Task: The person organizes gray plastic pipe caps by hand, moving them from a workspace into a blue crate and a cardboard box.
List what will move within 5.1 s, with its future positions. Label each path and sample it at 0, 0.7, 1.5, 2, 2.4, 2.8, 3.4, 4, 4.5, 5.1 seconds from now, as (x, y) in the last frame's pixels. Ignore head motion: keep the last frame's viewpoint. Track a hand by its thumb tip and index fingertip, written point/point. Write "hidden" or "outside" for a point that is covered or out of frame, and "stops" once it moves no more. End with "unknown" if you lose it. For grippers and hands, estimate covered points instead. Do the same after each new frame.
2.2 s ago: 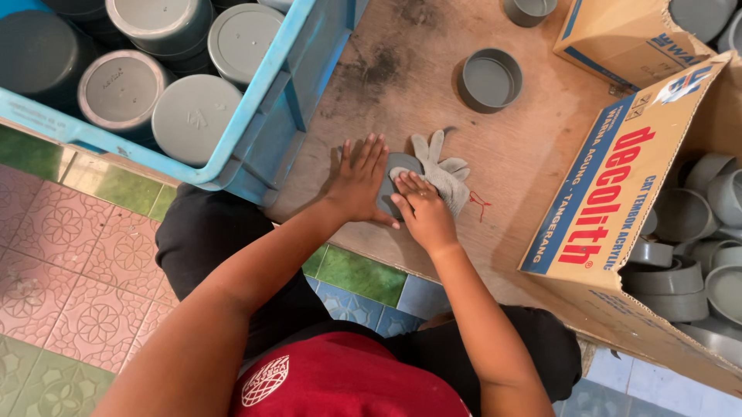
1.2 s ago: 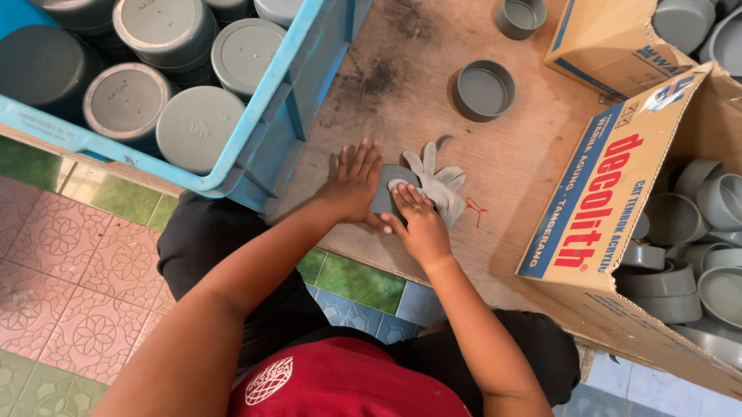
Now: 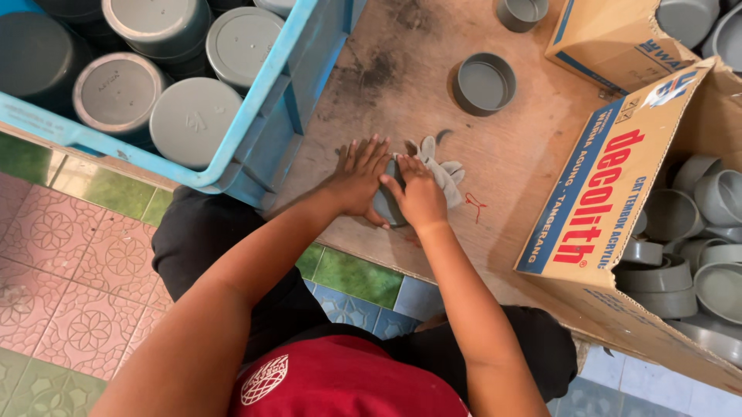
right hand: (381, 179)/(399, 156) (379, 219)/(397, 187) (386, 190)/(400, 164) (375, 186)/(390, 158) (380, 185)/(394, 157) (384, 190)/(395, 165) (368, 203)/(384, 171) (378, 202)/(387, 177) (375, 203)/(385, 172) (364, 214)/(369, 182)

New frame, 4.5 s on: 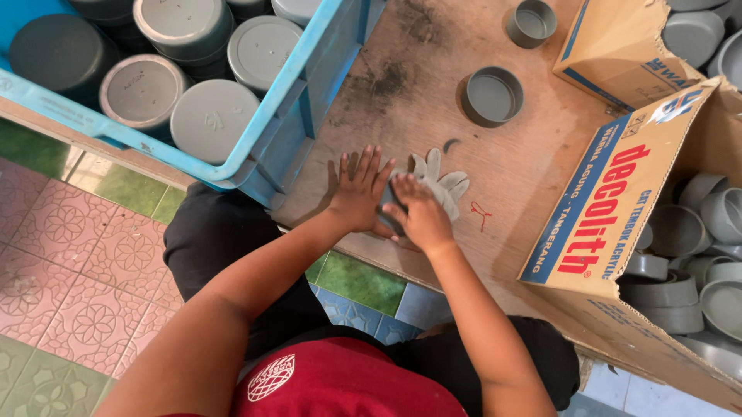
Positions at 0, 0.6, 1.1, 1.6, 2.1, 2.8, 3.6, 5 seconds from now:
right hand: (382, 208)/(392, 178) (370, 217)/(377, 187) (384, 216)/(391, 189) (402, 220)/(401, 198) (383, 209)/(396, 180) (377, 221)/(387, 190) (380, 232)/(398, 198) (392, 252)/(409, 167)

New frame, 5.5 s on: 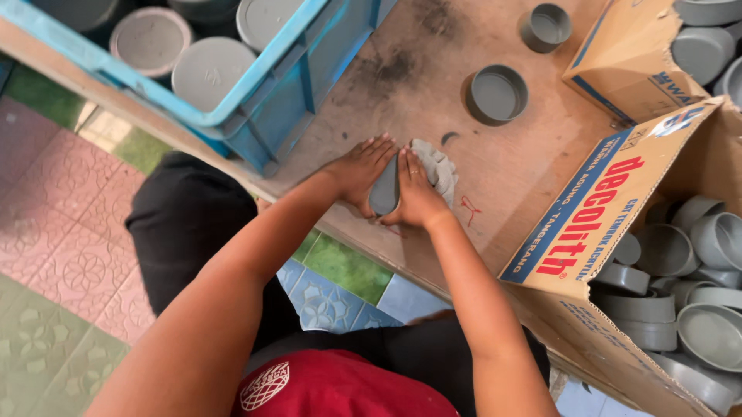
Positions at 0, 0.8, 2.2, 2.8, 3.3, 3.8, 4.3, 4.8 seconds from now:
gray plastic pipe cap: (386, 185) (384, 173) (380, 111) outside outside (132, 10) (132, 28) (144, 35)
left hand: (372, 219)/(396, 148) (367, 216)/(392, 128) (362, 182)/(380, 35) (267, 52)/outside (188, 16)/outside (158, 67)/outside (152, 76)/outside (156, 80)/outside
right hand: (379, 227)/(402, 153) (377, 225)/(403, 136) (378, 195)/(402, 51) (269, 49)/outside (201, 20)/outside (156, 61)/outside (152, 75)/outside (177, 76)/outside

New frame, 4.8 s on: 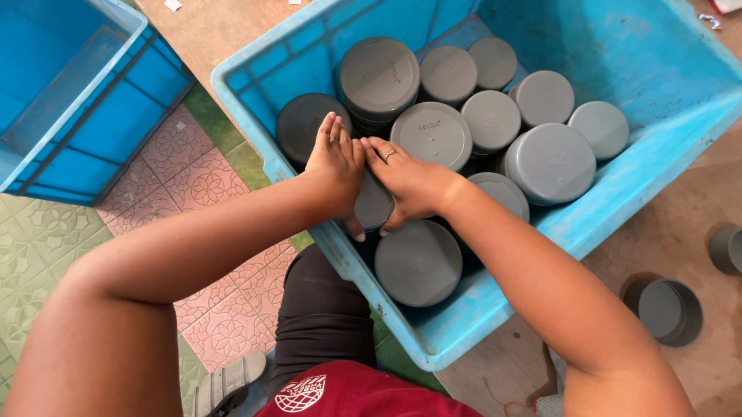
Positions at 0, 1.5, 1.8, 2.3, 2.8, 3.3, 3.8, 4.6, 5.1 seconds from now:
left hand: (364, 242)/(358, 143) (384, 229)/(371, 120) (385, 225)/(373, 118) (387, 219)/(379, 111) (413, 253)/(407, 134) (521, 349)/(577, 221) outside outside outside
right hand: (384, 242)/(367, 142) (382, 239)/(376, 130) (386, 235)/(379, 127) (390, 227)/(385, 117) (412, 262)/(414, 143) (535, 369)/(600, 258) outside outside outside

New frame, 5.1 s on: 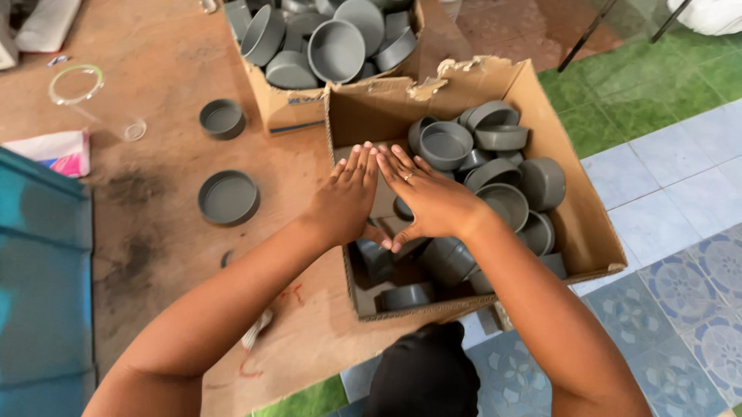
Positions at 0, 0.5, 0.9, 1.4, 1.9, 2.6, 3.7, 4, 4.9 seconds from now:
gray plastic pipe cap: (445, 144) (445, 144) (445, 144) (445, 143) (448, 145) (441, 149) (356, 242) (285, 282) (194, 373)
left hand: (384, 252)/(373, 154) (435, 187)/(444, 112) (438, 176)/(441, 118) (444, 177)/(439, 121) (449, 178)/(440, 125) (441, 183)/(432, 122) (358, 288)/(340, 197) (299, 326)/(271, 231) (207, 410)/(175, 348)
right hand: (389, 257)/(379, 157) (439, 191)/(449, 115) (442, 180)/(450, 115) (439, 177)/(458, 121) (441, 178)/(456, 126) (438, 183)/(450, 120) (355, 303)/(358, 198) (287, 344)/(278, 239) (217, 411)/(189, 338)

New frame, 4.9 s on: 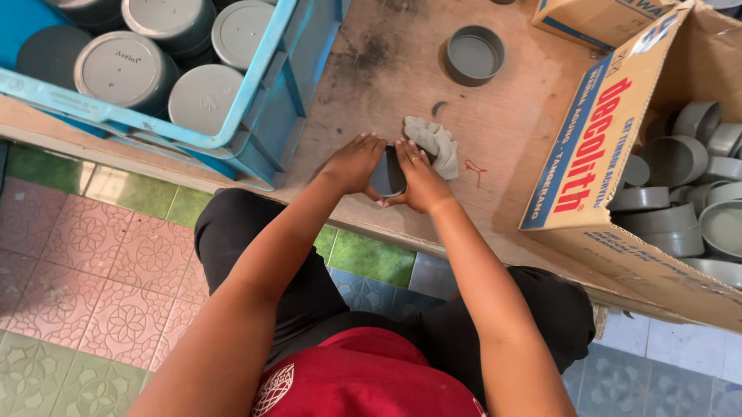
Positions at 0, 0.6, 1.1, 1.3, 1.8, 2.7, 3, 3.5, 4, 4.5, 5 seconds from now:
off-white work glove: (435, 144) (434, 134) (429, 129) (424, 129) (420, 133) (419, 150) (416, 147) (419, 149) (417, 149) stops
left hand: (381, 205)/(385, 142) (391, 199)/(383, 139) (394, 197)/(384, 138) (393, 198)/(384, 137) (397, 196)/(381, 134) (378, 195)/(383, 139) (380, 193)/(384, 138) (376, 186)/(385, 135) (379, 189)/(386, 136) (375, 168)/(386, 136) (385, 194)/(385, 137)
right hand: (384, 211)/(396, 143) (428, 163)/(413, 134) (423, 143)/(417, 135) (424, 143)/(426, 126) (415, 139)/(415, 132) (368, 189)/(374, 174) (368, 193)/(376, 184) (359, 179)/(380, 163) (363, 191)/(394, 195) (351, 187)/(380, 170) (369, 198)/(381, 181)

